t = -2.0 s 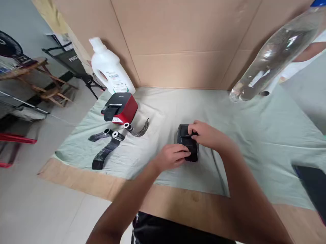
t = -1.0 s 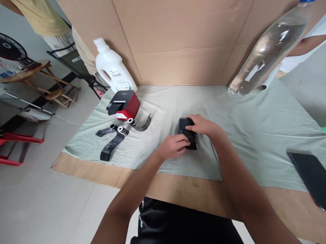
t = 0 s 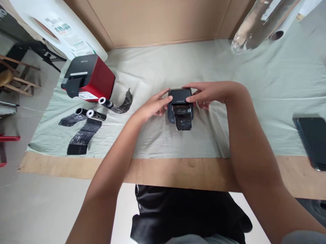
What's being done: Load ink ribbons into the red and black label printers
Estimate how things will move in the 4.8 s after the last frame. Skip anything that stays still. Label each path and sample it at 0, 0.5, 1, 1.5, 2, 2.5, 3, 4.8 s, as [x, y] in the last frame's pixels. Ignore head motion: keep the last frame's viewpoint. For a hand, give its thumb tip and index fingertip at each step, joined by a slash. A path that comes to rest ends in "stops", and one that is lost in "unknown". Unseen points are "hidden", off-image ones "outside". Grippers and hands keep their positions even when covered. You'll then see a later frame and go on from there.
black label printer: [180, 105] [181, 105] [181, 105] [179, 106] [206, 87] [264, 79] [269, 78] [269, 78]
red label printer: [90, 79] [90, 79] [90, 79] [90, 79] [90, 79] [90, 79] [90, 79] [174, 68]
left hand: [174, 96]/[171, 92] [173, 102]/[172, 95] [173, 103]/[173, 93] [171, 109]/[172, 91] [184, 111]/[188, 98] [199, 143]/[205, 125] [173, 115]/[179, 111] [198, 78]/[157, 38]
right hand: [184, 102]/[182, 94] [187, 104]/[185, 102] [185, 105]/[183, 100] [171, 103]/[184, 83] [196, 95]/[208, 67] [255, 78]/[275, 60] [177, 84]/[179, 67] unknown

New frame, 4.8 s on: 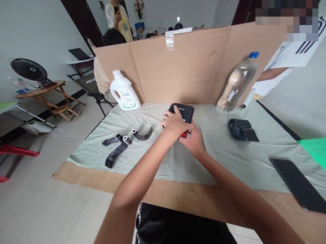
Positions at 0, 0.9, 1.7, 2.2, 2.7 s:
red label printer: [181, 119] [188, 134] [188, 134] [188, 133] hidden
left hand: [193, 126]/[174, 107] [178, 126]/[179, 127] [177, 134]/[175, 125] [176, 132]/[175, 125] unknown

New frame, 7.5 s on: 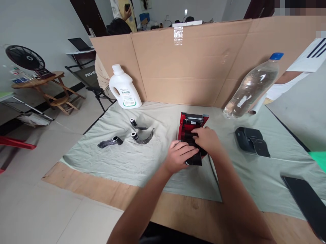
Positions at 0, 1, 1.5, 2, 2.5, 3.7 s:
ink ribbon roll with long tail: [191, 138] [191, 150] [191, 147] [191, 152] stops
ink ribbon roll with dark smooth tail: [133, 123] [133, 123] [133, 123] [136, 120] [118, 130] [117, 153]
left hand: [191, 155]/[198, 150] [193, 159]/[201, 158] [191, 159]/[199, 155] [140, 119]/[139, 115] [114, 130]/[120, 125] [128, 142]/[131, 138]
right hand: [195, 136]/[191, 132] [197, 133]/[193, 136] [199, 147]/[193, 139] [206, 153]/[207, 139] [207, 153]/[205, 140] [206, 152]/[203, 141]

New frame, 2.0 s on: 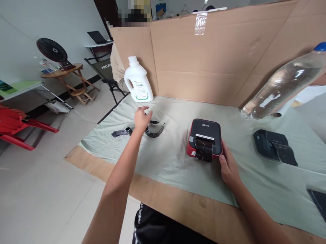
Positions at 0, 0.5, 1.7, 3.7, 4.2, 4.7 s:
red label printer: [205, 140] [205, 139] [205, 139] [141, 110] stops
ink ribbon roll with dark smooth tail: [148, 113] [131, 122] [129, 144] [133, 138] stops
left hand: [153, 112]/[151, 109] [128, 121]/[133, 117] [140, 134]/[143, 130] [131, 108]/[135, 108] [130, 107]/[133, 107] [156, 154]/[161, 152]

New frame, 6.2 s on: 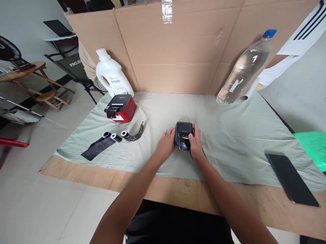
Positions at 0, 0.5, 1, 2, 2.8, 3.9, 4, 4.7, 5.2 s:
black label printer: [184, 135] [184, 134] [184, 133] [183, 126] [180, 135] [178, 125] [178, 124] [187, 124] [187, 124]
ink ribbon roll with curled tail: [126, 136] [126, 136] [126, 136] [126, 136] [126, 136] [129, 126] [134, 123] [181, 118] [185, 118]
ink ribbon roll with short glossy tail: hidden hidden hidden [184, 129] [171, 110] hidden hidden [151, 117] [151, 117]
left hand: [171, 141]/[176, 128] [171, 140]/[177, 128] [170, 140]/[176, 130] [177, 137]/[177, 128] [177, 137]/[178, 131] [177, 138]/[178, 129] [176, 137]/[179, 131] [171, 118]/[174, 113] [185, 121]/[190, 117]
right hand: [190, 134]/[194, 123] [190, 134]/[194, 123] [188, 135]/[195, 123] [190, 123]/[187, 121] [172, 109]/[174, 108] [131, 122]/[131, 122] [136, 118]/[136, 119] [188, 114]/[186, 116] [191, 116]/[190, 119]

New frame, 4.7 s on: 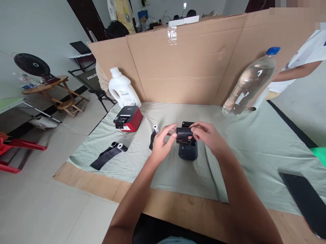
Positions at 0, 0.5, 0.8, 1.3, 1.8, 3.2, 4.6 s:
black label printer: [188, 147] [188, 147] [188, 147] [188, 147] [188, 147] [192, 140] [247, 136]
ink ribbon roll with curled tail: [184, 132] [188, 133] [187, 133] [189, 134] [187, 142] [187, 155] hidden
left hand: [174, 133]/[177, 127] [188, 137]/[193, 133] [186, 137]/[190, 135] [187, 150]/[182, 135] [182, 150]/[177, 147] [185, 159]/[179, 158] [178, 149]/[178, 145]
right hand: [191, 129]/[189, 131] [194, 131]/[193, 134] [190, 131]/[188, 136] [195, 128]/[195, 133] [193, 137]/[192, 138] [193, 139]/[196, 138] [240, 131]/[248, 125]

